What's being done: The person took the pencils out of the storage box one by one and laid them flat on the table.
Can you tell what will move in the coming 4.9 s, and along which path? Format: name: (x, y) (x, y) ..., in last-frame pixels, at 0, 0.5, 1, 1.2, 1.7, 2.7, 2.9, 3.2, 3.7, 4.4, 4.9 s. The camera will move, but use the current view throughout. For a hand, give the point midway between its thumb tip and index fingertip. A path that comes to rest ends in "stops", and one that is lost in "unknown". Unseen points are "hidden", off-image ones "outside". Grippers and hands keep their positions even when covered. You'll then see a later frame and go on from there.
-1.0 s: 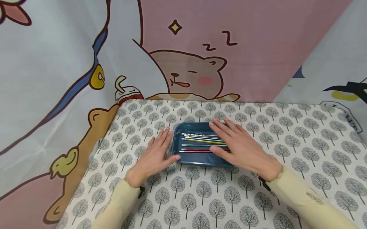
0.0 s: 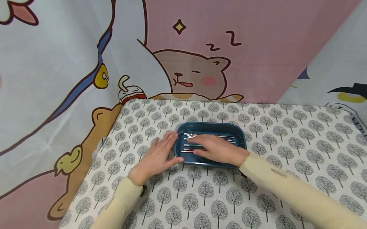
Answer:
red pencil: hidden hidden hidden hidden hidden (205, 152) (204, 150) (204, 148) (210, 141) (241, 133) (266, 135)
right hand: (194, 147) (196, 148) (191, 151) (192, 154) (195, 154) (197, 151) (195, 149) (195, 145) (203, 138) (233, 129) (257, 131)

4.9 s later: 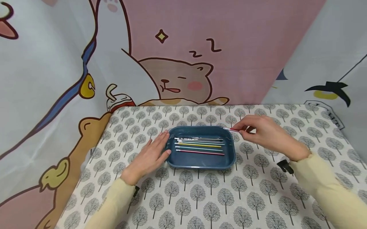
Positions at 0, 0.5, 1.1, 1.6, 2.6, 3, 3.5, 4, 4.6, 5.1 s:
red pencil: (248, 134) (261, 137) (269, 140) (269, 148) stops
right hand: (241, 131) (253, 135) (260, 140) (259, 145) (259, 146) (259, 146) (259, 140) (250, 130) (211, 127) (185, 123)

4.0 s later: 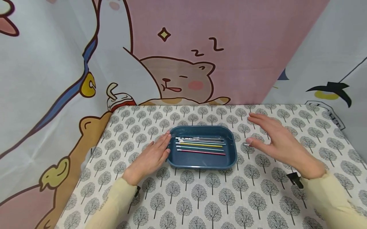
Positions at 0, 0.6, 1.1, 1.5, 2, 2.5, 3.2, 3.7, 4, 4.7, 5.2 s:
red pencil: (201, 152) (201, 152) (201, 152) (201, 152) (201, 152) (201, 152) (202, 152) (202, 153) (202, 153) (202, 145) (204, 136)
right hand: (252, 129) (214, 127) (188, 122) (179, 130) (181, 135) (185, 145) (188, 153) (192, 153) (191, 152) (191, 142) (195, 134)

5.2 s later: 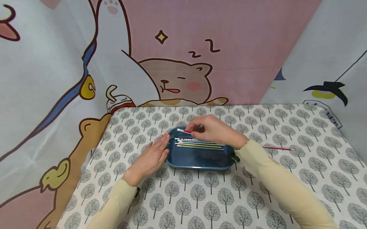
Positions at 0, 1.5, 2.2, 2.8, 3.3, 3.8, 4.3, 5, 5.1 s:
red pencil: (202, 136) (234, 134) (249, 135) (258, 140) (265, 146) (268, 149) (269, 150) stops
right hand: (192, 134) (225, 130) (240, 132) (248, 138) (255, 144) (258, 146) (259, 148) stops

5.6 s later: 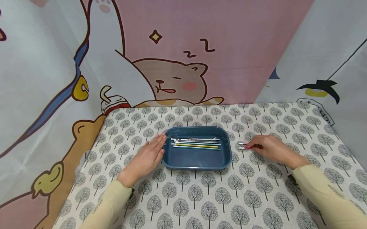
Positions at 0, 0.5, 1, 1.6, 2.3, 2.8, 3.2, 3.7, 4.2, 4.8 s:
right hand: (253, 149) (253, 150) (253, 150) (251, 146) (244, 135) (224, 128) (204, 122) (186, 123) (181, 129) (181, 142)

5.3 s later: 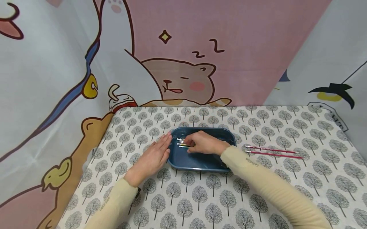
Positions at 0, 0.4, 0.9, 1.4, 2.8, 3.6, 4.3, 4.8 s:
teal pencil: (202, 149) (203, 149) (203, 150) (204, 151) (202, 150) (202, 145) (203, 137) (210, 132)
right hand: (189, 148) (190, 150) (191, 151) (192, 151) (192, 147) (191, 141) (193, 134) (201, 128)

